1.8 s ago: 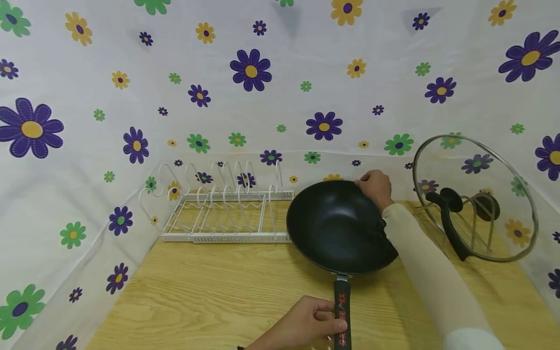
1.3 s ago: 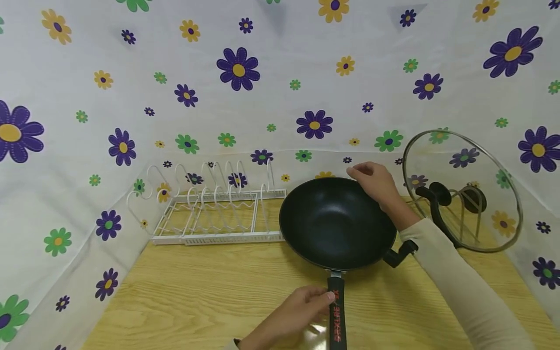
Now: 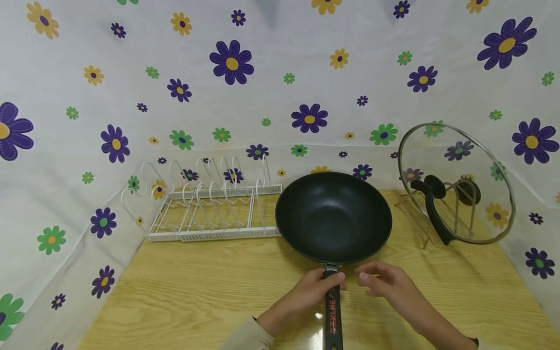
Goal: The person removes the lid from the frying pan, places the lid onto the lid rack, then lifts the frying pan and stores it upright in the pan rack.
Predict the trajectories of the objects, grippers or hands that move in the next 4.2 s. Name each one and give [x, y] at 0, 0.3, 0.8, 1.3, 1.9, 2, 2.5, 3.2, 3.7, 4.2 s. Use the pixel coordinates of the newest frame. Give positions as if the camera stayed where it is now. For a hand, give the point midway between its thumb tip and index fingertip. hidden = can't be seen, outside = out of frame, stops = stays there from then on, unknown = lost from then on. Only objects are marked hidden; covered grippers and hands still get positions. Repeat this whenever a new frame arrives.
right hand: [344, 266] [346, 279] [330, 295] [315, 309] [307, 302] [306, 302] [313, 301] stops

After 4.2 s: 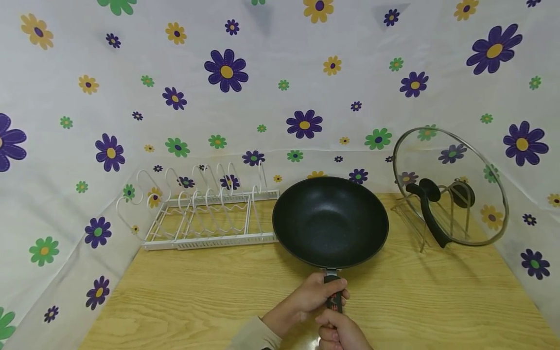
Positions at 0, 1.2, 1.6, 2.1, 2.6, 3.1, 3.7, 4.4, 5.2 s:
black frying pan: [331, 224] [331, 219] [333, 214] [332, 205] [329, 197] [325, 188] [312, 175] [291, 167] [265, 159]
left hand: [333, 281] [339, 280] [342, 277] [343, 272] [343, 266] [339, 254] [329, 246] [313, 240] [294, 231]
right hand: [309, 309] [314, 311] [316, 306] [319, 308] [328, 310] [323, 300] [313, 293] [300, 289] [287, 278]

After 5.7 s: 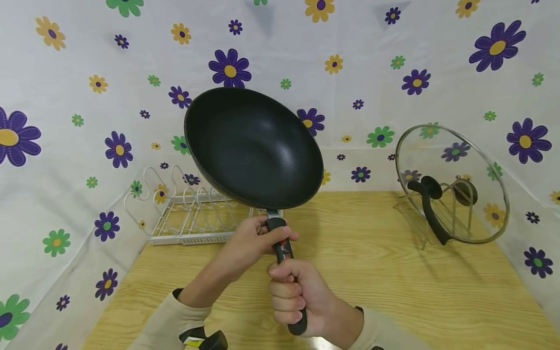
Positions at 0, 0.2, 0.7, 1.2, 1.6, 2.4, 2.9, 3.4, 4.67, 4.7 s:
black frying pan: [254, 152] [247, 150] [234, 146] [229, 142] [224, 136] [215, 129] [211, 129] [207, 131] [222, 142] [223, 143]
left hand: [280, 227] [276, 227] [265, 226] [260, 226] [254, 224] [240, 221] [233, 219] [228, 219] [231, 223] [231, 223]
right hand: [275, 271] [270, 270] [262, 265] [259, 265] [253, 265] [238, 262] [229, 261] [222, 260] stops

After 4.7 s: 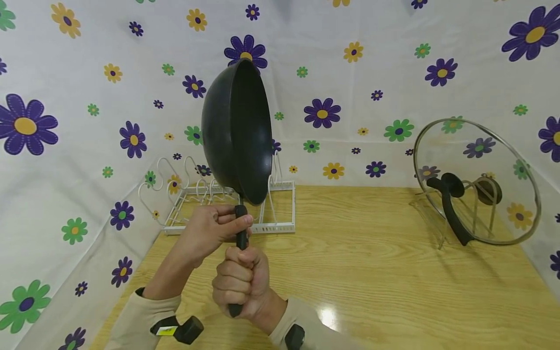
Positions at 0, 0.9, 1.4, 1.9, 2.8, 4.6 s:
black frying pan: [238, 135] [243, 138] [245, 140] [246, 140] [251, 143] [256, 150]
left hand: [245, 217] [248, 216] [250, 217] [251, 215] [256, 216] [260, 219]

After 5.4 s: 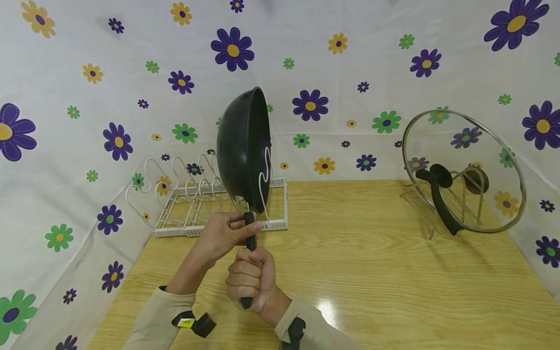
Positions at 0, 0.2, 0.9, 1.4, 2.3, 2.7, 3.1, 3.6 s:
black frying pan: [244, 153] [244, 154] [244, 158] [246, 160] [247, 164] [249, 167] stops

